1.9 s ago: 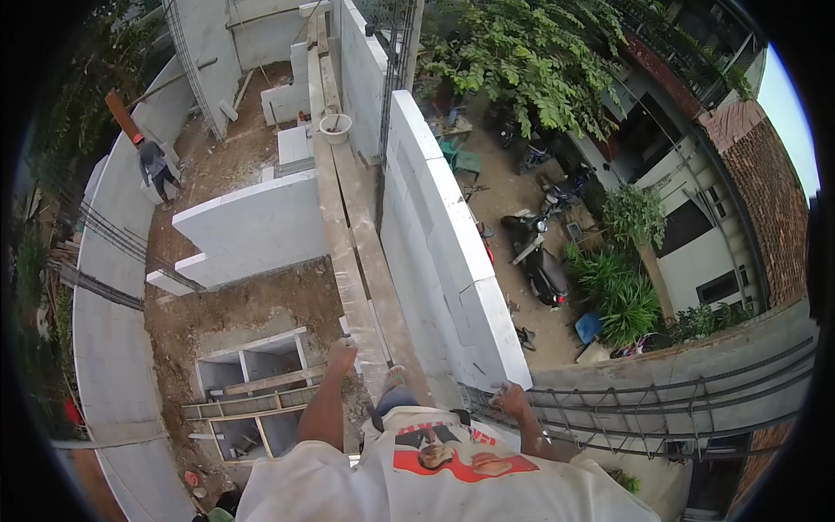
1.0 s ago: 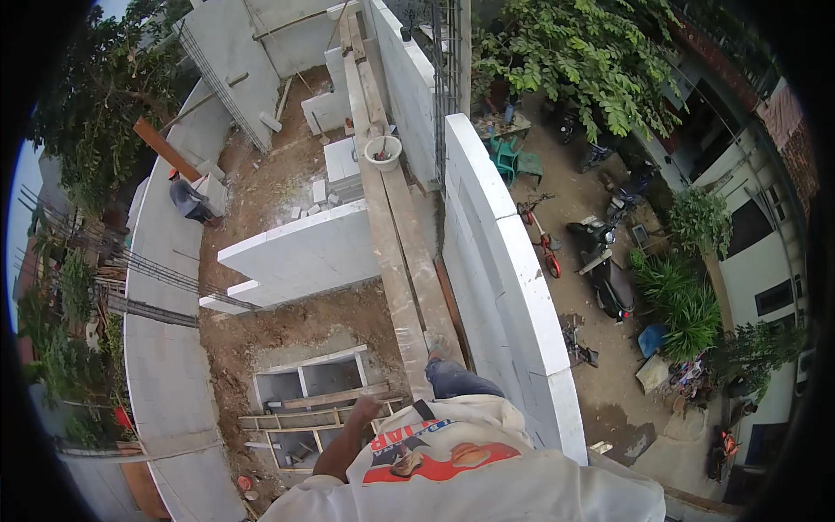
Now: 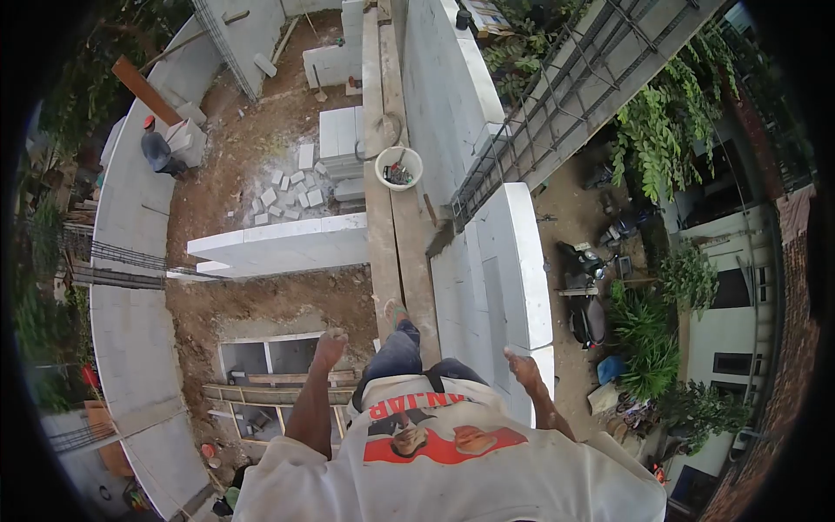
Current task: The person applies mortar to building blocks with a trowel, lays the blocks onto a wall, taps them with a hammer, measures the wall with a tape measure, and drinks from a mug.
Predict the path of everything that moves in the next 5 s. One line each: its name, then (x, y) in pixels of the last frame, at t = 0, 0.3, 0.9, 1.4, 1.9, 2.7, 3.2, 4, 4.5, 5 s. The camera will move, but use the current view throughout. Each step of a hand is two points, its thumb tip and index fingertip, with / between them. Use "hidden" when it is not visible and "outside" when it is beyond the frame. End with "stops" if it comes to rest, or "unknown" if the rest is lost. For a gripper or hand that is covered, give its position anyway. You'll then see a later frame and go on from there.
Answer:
left hand: (342, 341)/(340, 337) (322, 243)/(322, 240) (368, 253)/(366, 259) (355, 180)/(354, 191) (336, 177)/(336, 184) (330, 154)/(333, 161) (333, 120)/(332, 121) (335, 49)/(334, 53) (370, 22)/(367, 27) (388, 7)/(388, 10)
right hand: (505, 352)/(509, 369) (463, 307)/(459, 323) (422, 180)/(428, 186) (436, 122)/(445, 132) (445, 150)/(442, 163) (454, 114)/(456, 112) (459, 60)/(460, 66) (446, 51)/(462, 52) (412, 23)/(407, 31) (426, 30)/(427, 34)

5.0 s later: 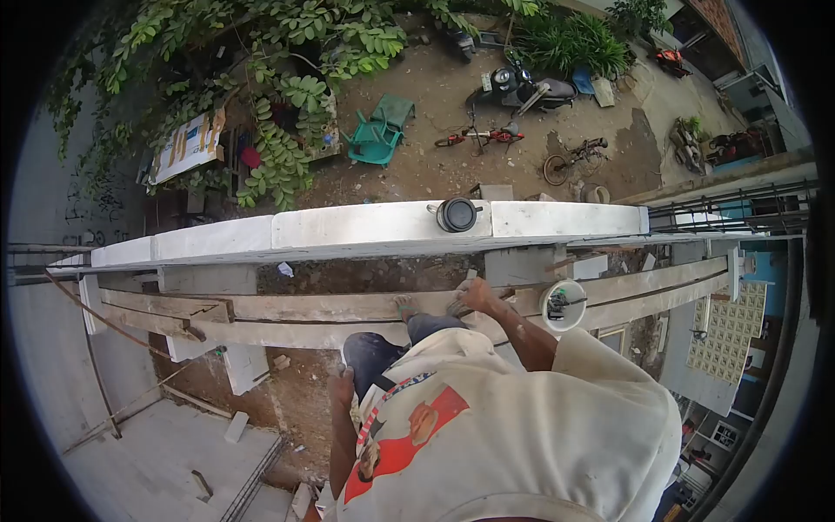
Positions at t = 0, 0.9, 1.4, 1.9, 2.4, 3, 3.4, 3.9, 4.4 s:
glass mug of coffee: (454, 219) (454, 219) (454, 219) (453, 217) (448, 233) (376, 450) outside outside outside
black plastic lid: (457, 214) (467, 215) (377, 223) (290, 363) (275, 343) (293, 297) (312, 295) stops
left hand: (351, 368)/(348, 363) (466, 237)/(478, 193) (392, 243)/(374, 195) (299, 365)/(274, 351) (283, 348)/(264, 337) (293, 311)/(287, 286) (315, 308)/(313, 286) (310, 311)/(308, 280) (310, 316)/(305, 286)
right hand: (458, 295)/(460, 292) (494, 298)/(502, 289) (487, 273)/(500, 260) (442, 231)/(469, 205) (433, 246)/(463, 224) (307, 490)/(388, 521) outside outside outside

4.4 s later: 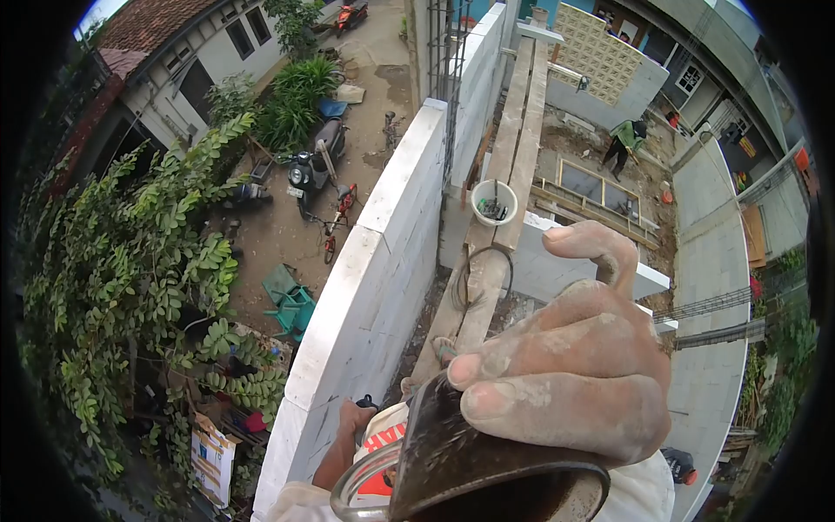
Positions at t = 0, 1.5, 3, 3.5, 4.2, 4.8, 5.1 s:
glass mug of coffee: (485, 467) (542, 464) (346, 500) (287, 498) (398, 363) (486, 370) (517, 394)
right hand: (446, 408)/(471, 400) (472, 402)/(496, 350) (398, 435)/(458, 432) (391, 452)/(443, 442) (407, 339)/(410, 293) (455, 341)/(472, 279) (453, 376)/(487, 315)

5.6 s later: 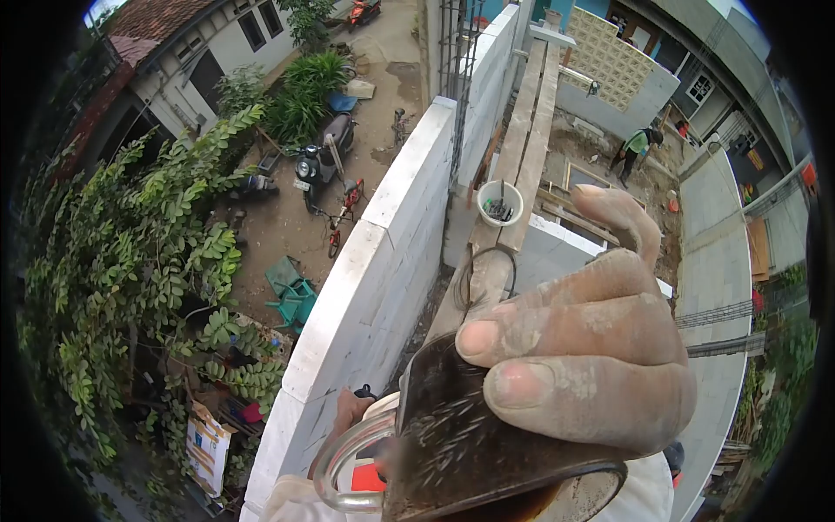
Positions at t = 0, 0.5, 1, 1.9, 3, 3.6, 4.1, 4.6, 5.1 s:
glass mug of coffee: (483, 444) (462, 452) (433, 445) (333, 275) (330, 299) stops
black plastic lid: (364, 393) (364, 394) (361, 394) (360, 424) (308, 337) (322, 295) (332, 289) (325, 292) (325, 292)
left hand: (370, 396)/(354, 395) (373, 402)/(347, 392) (371, 402)/(347, 394) (359, 418)/(333, 415) (311, 332)/(271, 318) (333, 295)/(311, 266) (359, 294)/(342, 260) (445, 403)/(446, 387) (512, 408)/(507, 408)
right hand: (423, 389)/(491, 381) (415, 423)/(476, 448) (392, 394)/(460, 434) (317, 300)/(298, 254) (342, 307)/(328, 271) (503, 351)/(509, 342) (506, 437)/(500, 425) (479, 477)/(484, 461) (494, 433)/(506, 425)

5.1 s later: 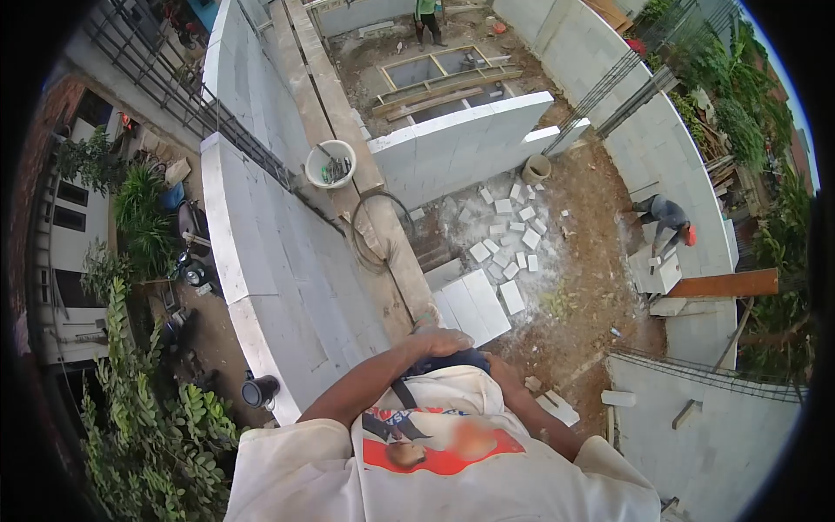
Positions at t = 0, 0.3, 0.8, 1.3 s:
left hand: (470, 343)/(471, 341) (500, 348)/(485, 363) (486, 356)/(463, 360) (450, 379)/(435, 371)
right hand: (477, 374)/(484, 355) (491, 365)/(497, 353) (463, 383)/(475, 380) (413, 405)/(439, 401)

